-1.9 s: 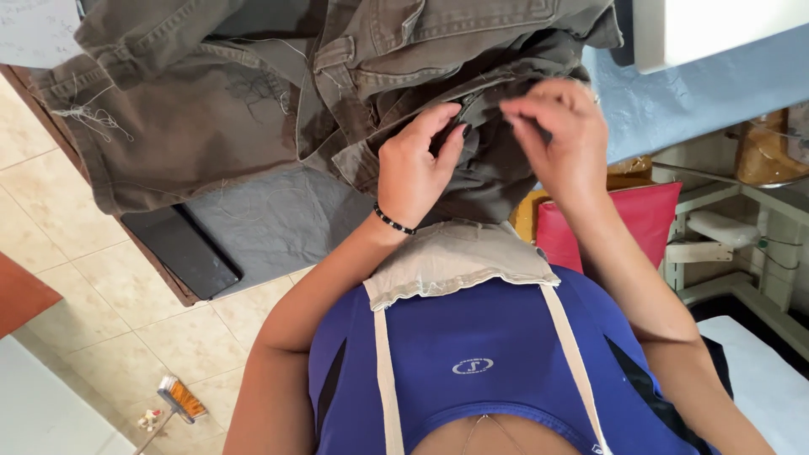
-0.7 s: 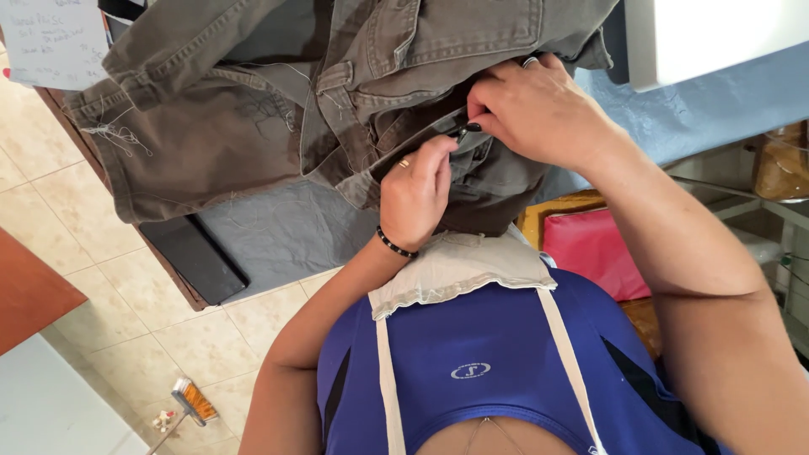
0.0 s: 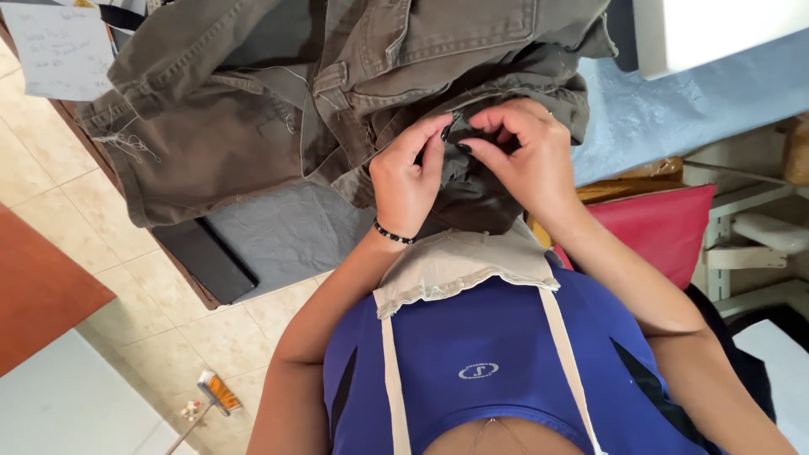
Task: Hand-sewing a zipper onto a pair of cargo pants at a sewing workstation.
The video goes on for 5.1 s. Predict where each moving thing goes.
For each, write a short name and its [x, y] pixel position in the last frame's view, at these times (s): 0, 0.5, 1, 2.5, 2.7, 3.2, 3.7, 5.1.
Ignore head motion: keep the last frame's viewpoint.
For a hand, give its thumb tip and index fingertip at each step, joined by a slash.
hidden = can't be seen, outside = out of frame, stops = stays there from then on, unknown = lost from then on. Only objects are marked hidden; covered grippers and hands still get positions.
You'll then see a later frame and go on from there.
olive cargo pants with zipper: [417, 88] [420, 91] [419, 93] [395, 216] [399, 141] [370, 116] [364, 115] [367, 123]
left hand: [436, 132]/[449, 114] [436, 137]/[448, 118] [435, 144]/[458, 119] [317, 373]/[263, 298] [340, 131]/[304, 61] [397, 174]/[397, 159] [400, 173]/[404, 168] [424, 159]/[421, 173]
right hand: [467, 139]/[472, 123] [455, 164]/[462, 162] [452, 140]/[460, 106] [735, 194]/[739, 150] [528, 88]/[538, 11] [447, 162]/[455, 153] [464, 155]/[468, 154] [464, 154]/[468, 162]

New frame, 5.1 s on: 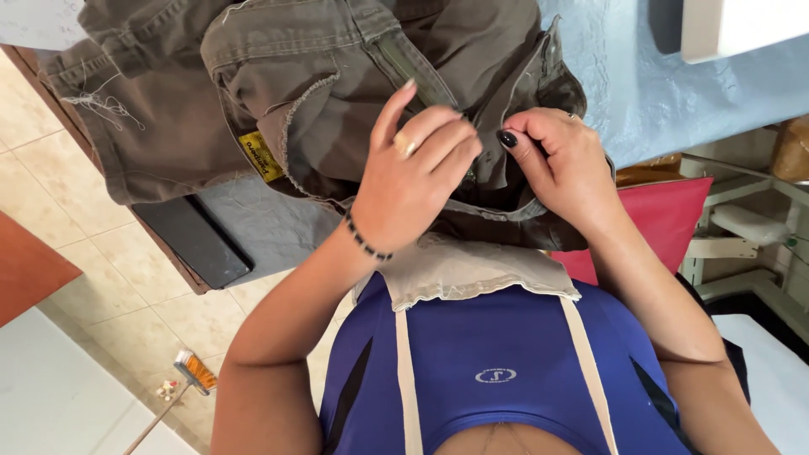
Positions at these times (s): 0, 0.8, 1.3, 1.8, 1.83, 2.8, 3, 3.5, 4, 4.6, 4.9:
olive cargo pants with zipper: [404, 88] [395, 110] [392, 122] [399, 126] [399, 127] [393, 132] [389, 128] [395, 121] [400, 116] stops
needle and thin thread: [508, 111] [470, 174] [478, 162] [478, 217] [478, 217] hidden hidden hidden hidden hidden hidden
left hand: [473, 134]/[467, 151] [446, 181]/[429, 174] [441, 171]/[438, 177] [459, 174]/[447, 180] [459, 174]/[448, 180] [431, 178]/[430, 191] [427, 186]/[423, 200] [448, 173]/[440, 179] [444, 169]/[450, 171] [450, 179]/[448, 169] [452, 180]/[449, 170]
right hand: [509, 131]/[510, 141] [478, 168]/[479, 166] [492, 159]/[498, 166] [491, 244]/[498, 239] [493, 247]/[499, 243] unknown

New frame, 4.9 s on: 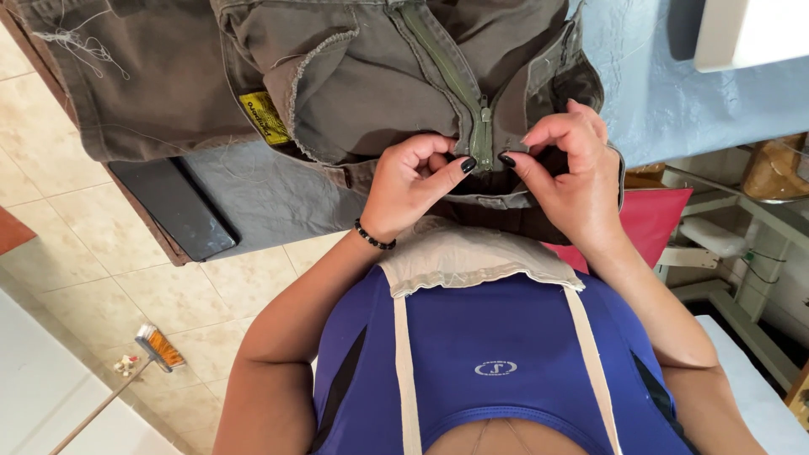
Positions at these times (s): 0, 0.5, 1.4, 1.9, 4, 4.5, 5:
olive cargo pants with zipper: [423, 91] [421, 91] [419, 94] [420, 93] [425, 91] [444, 93] [435, 85]
left hand: [464, 163]/[461, 152] [457, 155]/[459, 153] [463, 167]/[459, 180] [459, 166]/[460, 174] [465, 164]/[462, 155] unknown
right hand: [506, 153]/[532, 143] [514, 145]/[513, 147] [481, 154]/[485, 153] [493, 153]/[494, 146] unknown

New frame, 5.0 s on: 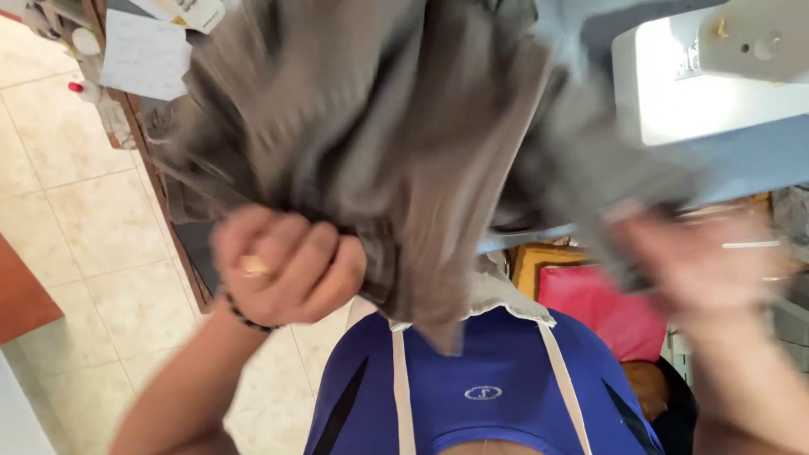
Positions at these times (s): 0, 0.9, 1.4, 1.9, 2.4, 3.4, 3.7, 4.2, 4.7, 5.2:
olive cargo pants with zipper: [404, 133] [383, 168] [388, 164] [374, 174] [366, 174] [400, 158] [394, 171] stops
left hand: [333, 238]/[339, 249] [398, 223]/[420, 225] [406, 213]/[420, 205] [405, 218]/[406, 205] [405, 220]/[392, 199] [439, 192]/[438, 175] [413, 210]/[421, 185] [444, 203]/[441, 187] [428, 198]/[432, 181] [443, 203]/[446, 181]
right hand: [636, 241]/[633, 210] [462, 296]/[456, 283] [446, 292]/[436, 278] [416, 217]/[409, 199] [396, 181]/[391, 178] [464, 189]/[447, 191] [454, 183]/[448, 176] [453, 187]/[457, 185] [451, 189]/[451, 185] [447, 188]/[446, 180]

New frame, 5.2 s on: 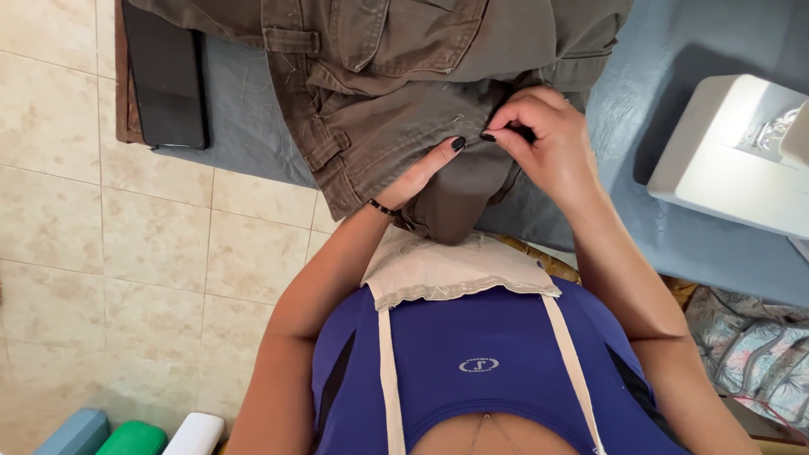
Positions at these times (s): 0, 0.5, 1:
needle and thin thread: [480, 134] [480, 141] [483, 155]
left hand: [463, 151]/[474, 131] [453, 155]/[466, 136] [434, 157]/[455, 150]
right hand: [491, 130]/[495, 120] [491, 145]/[497, 130] [498, 180]/[493, 171]

